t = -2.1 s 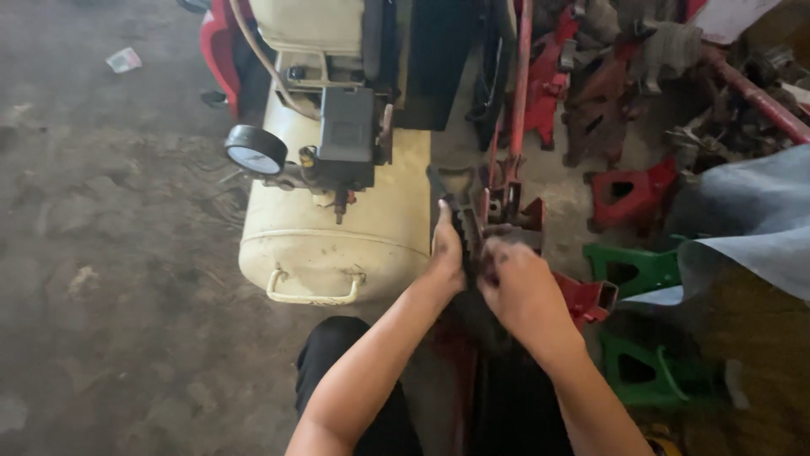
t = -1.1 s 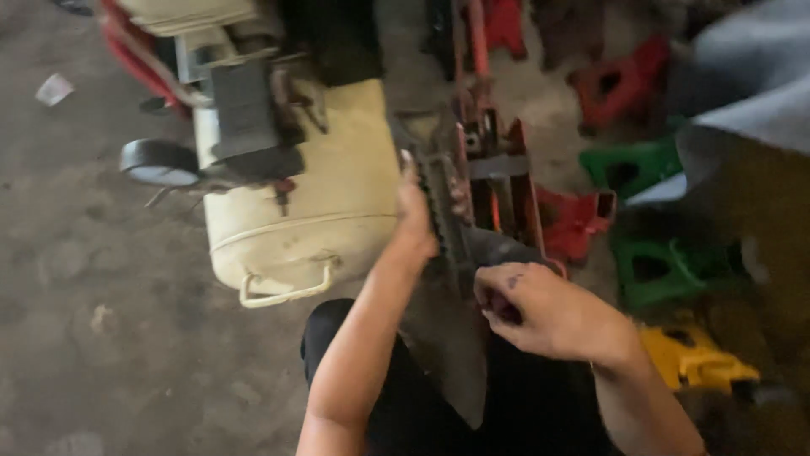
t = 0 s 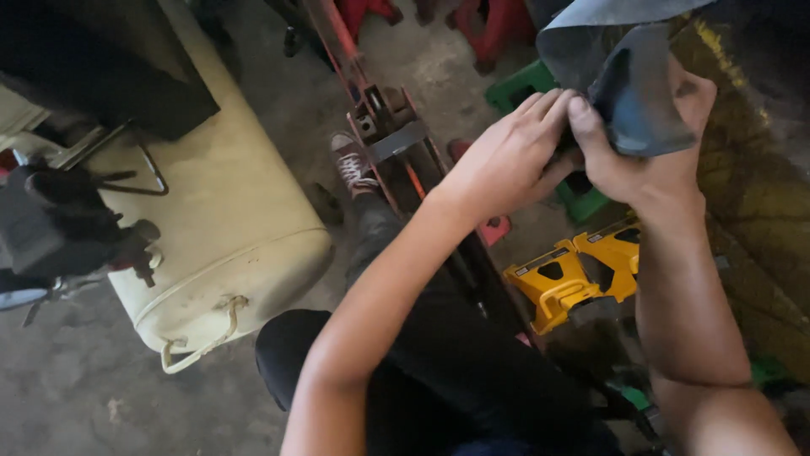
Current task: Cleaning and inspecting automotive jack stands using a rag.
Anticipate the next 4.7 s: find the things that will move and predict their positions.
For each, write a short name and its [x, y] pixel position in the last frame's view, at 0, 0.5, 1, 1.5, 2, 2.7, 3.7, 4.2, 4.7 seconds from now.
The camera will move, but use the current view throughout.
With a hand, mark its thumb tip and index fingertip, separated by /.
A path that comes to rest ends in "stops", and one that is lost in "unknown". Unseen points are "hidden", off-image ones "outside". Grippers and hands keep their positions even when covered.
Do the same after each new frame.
dark toothed jack stand post with saddle: [633, 101] [590, 86] [553, 85] [546, 93] [514, 93] [525, 77] [516, 116] [511, 127] [513, 126]
chipped red jack stand base: [461, 152] [461, 152] [461, 152] [461, 152] [461, 152] [503, 181] [498, 187] stops
left hand: [576, 163]/[576, 97] [524, 155]/[505, 106] [502, 139]/[514, 92] [499, 145]/[513, 92] [496, 130]/[499, 86] [524, 116]/[505, 76] [507, 143]/[502, 118] [503, 150]/[503, 122] [504, 151]/[502, 121]
right hand: [577, 112]/[606, 78] [590, 82]/[642, 45] [524, 85]/[542, 65] [517, 94]/[536, 71] [493, 117]/[518, 71] [520, 140]/[520, 143] [520, 151]/[523, 148] [524, 154]/[519, 141] [522, 153]/[519, 155]

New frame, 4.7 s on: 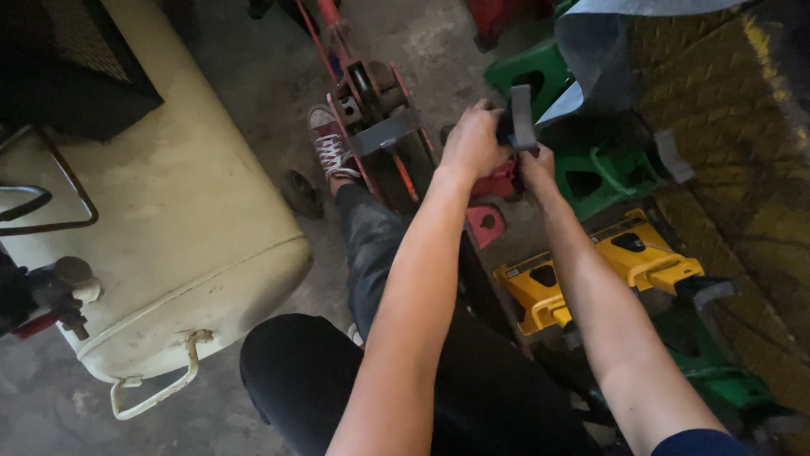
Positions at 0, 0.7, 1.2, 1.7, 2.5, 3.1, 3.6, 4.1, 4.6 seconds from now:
dark toothed jack stand post with saddle: [516, 120] [534, 132] [548, 141] hidden hidden hidden hidden [498, 130] [497, 136]
chipped red jack stand base: [494, 182] [502, 187] [466, 155] [467, 150] [462, 152] [458, 160] [457, 155] [473, 153] [467, 163]
maroon rag: hidden hidden hidden hidden hidden hidden hidden [596, 182] [650, 167]
left hand: [505, 148]/[504, 115] [568, 151]/[563, 61] [559, 131]/[553, 102] [531, 152]/[537, 117] [516, 147]/[523, 111] [519, 145]/[524, 110] [511, 150]/[521, 116] [477, 181]/[454, 138] [496, 170]/[483, 101]
right hand: [519, 144]/[515, 146] [522, 133]/[515, 123] [517, 134]/[519, 128] [519, 141]/[523, 130] [517, 138]/[516, 131] [513, 140]/[515, 124] [516, 149]/[517, 135] [573, 170]/[573, 156] [626, 170]/[674, 141]

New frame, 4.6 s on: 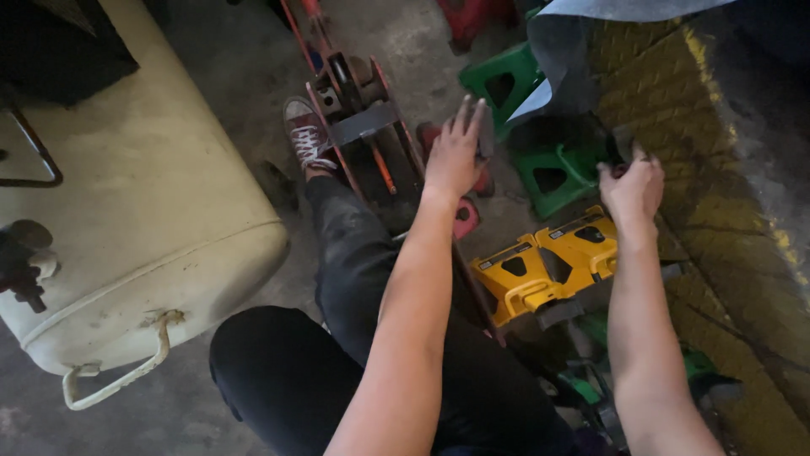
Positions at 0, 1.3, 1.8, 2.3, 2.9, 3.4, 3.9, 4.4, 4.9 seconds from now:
dark toothed jack stand post with saddle: [486, 133] [478, 131] [478, 131] [480, 141] [472, 142] [465, 147] [372, 171] [222, 220] [172, 310]
chipped red jack stand base: [456, 158] [452, 151] [452, 152] [435, 150] [434, 154] [469, 154] [526, 169] [429, 312] [388, 425]
maroon rag: [616, 171] [621, 166] [616, 171] [546, 177] [496, 181] [484, 200] [564, 228] [446, 431] [400, 397]
left hand: [482, 165]/[476, 97] [471, 169]/[444, 111] [480, 172]/[446, 125] [499, 164]/[467, 111] [481, 167]/[463, 119] [484, 160]/[458, 121] [440, 184]/[382, 146] [264, 237]/[287, 194] [224, 343]/[251, 262]
right hand: [595, 174]/[636, 149] [607, 157]/[629, 143] [594, 168]/[619, 157] [530, 165]/[542, 151] [498, 150]/[484, 151] [499, 168]/[477, 165] [582, 181]/[578, 161] [457, 414]/[448, 401] [630, 432]/[602, 407]

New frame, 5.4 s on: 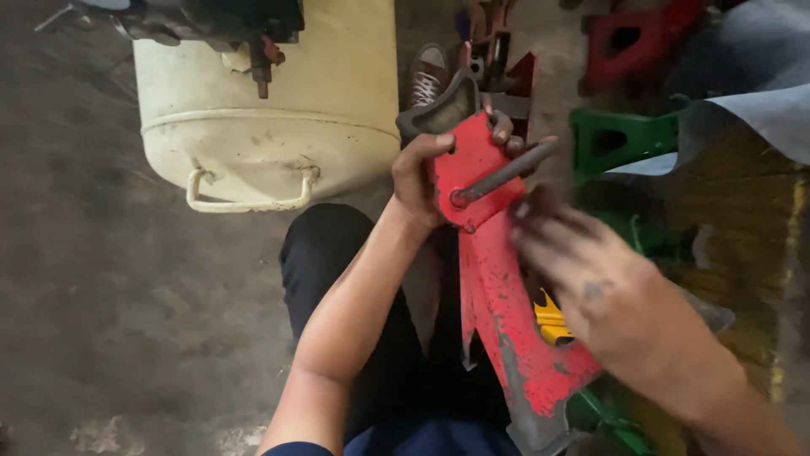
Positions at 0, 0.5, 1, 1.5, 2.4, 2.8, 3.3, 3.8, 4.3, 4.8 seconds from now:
dark toothed jack stand post with saddle: [443, 110] [449, 107] [449, 110] [429, 126] [407, 200] [415, 191] [423, 161] [400, 158] [406, 160] [409, 162]
chipped red jack stand base: [513, 285] [537, 288] [525, 286] [532, 258] [545, 311] [547, 290] [523, 284] [494, 282] [483, 287] [489, 287]
maroon rag: [529, 222] [559, 223] [531, 243] [534, 357] [585, 247] [609, 244] [612, 248] [535, 251] [525, 237] hidden
left hand: [442, 139]/[489, 115] [452, 150]/[479, 152] [449, 150]/[498, 122] [434, 180]/[476, 128] [418, 246]/[447, 180] [431, 228]/[453, 170] [423, 195]/[463, 154] [405, 197]/[441, 161] [412, 195]/[450, 167] [415, 193]/[449, 161]
right hand: [567, 289]/[522, 236] [575, 245]/[552, 188] [567, 259]/[530, 203] [576, 381]/[515, 344] [570, 305]/[568, 235] [626, 271]/[599, 227] [632, 265]/[632, 228] [532, 263]/[538, 213] [511, 257]/[525, 242] [529, 251]/[541, 212]

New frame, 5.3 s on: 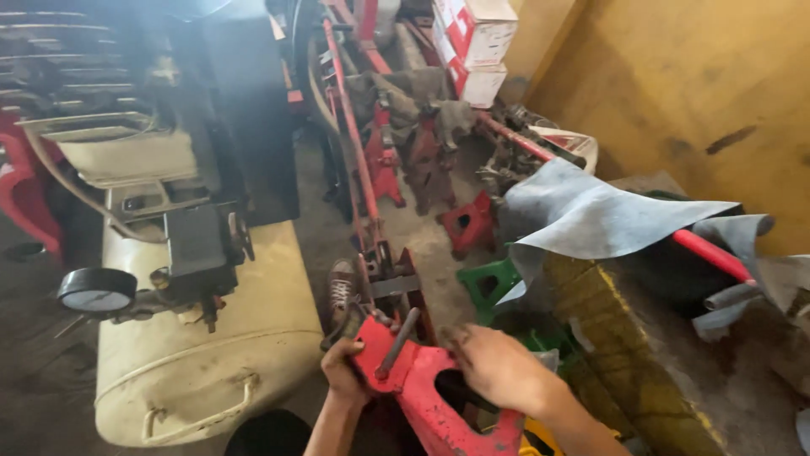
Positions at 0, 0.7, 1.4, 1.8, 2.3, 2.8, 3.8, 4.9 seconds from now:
chipped red jack stand base: [437, 399] [438, 396] [438, 396] [452, 395] [455, 403] [454, 403] [457, 394] [450, 398]
maroon rag: hidden hidden hidden hidden [478, 350] [519, 362] [471, 453] [448, 333]
left hand: [355, 345]/[379, 315] [362, 343]/[384, 312] [364, 340]/[386, 311] [360, 345]/[382, 314] [354, 350]/[375, 319] [354, 349]/[376, 316] [350, 347]/[369, 311] [332, 322]/[367, 314]
right hand: [465, 362]/[462, 347] [443, 355]/[446, 348] [452, 356]/[454, 348] [503, 351]/[508, 352] [497, 371]/[496, 367] [528, 374]/[520, 342] outside [451, 347]/[431, 323]

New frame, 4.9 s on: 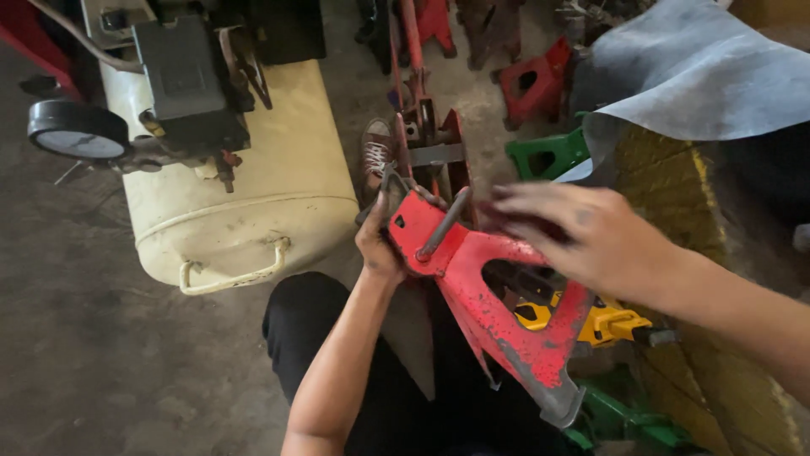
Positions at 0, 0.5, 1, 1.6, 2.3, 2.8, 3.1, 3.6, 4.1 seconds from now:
chipped red jack stand base: [500, 291] [512, 319] [512, 304] [505, 306] [510, 308] [510, 324] [513, 323] [513, 303] [515, 304]
maroon rag: [519, 222] [413, 254] [399, 196] [487, 235] [485, 233] [441, 280] [449, 285] [370, 238] [397, 217]
left hand: [377, 194]/[417, 190] [379, 193]/[413, 188] [383, 197]/[413, 182] [381, 196]/[418, 193] [380, 198]/[415, 194] [382, 198]/[417, 196] [370, 198]/[419, 196] [343, 203]/[398, 179] [362, 202]/[409, 179]
right hand: [520, 239]/[499, 207] [410, 277]/[406, 261] [395, 220]/[389, 201] [481, 260]/[471, 233] [471, 257]/[468, 231] [475, 305]/[457, 277] [463, 297]/[445, 274] [395, 236]/[362, 235] [432, 227]/[404, 213]

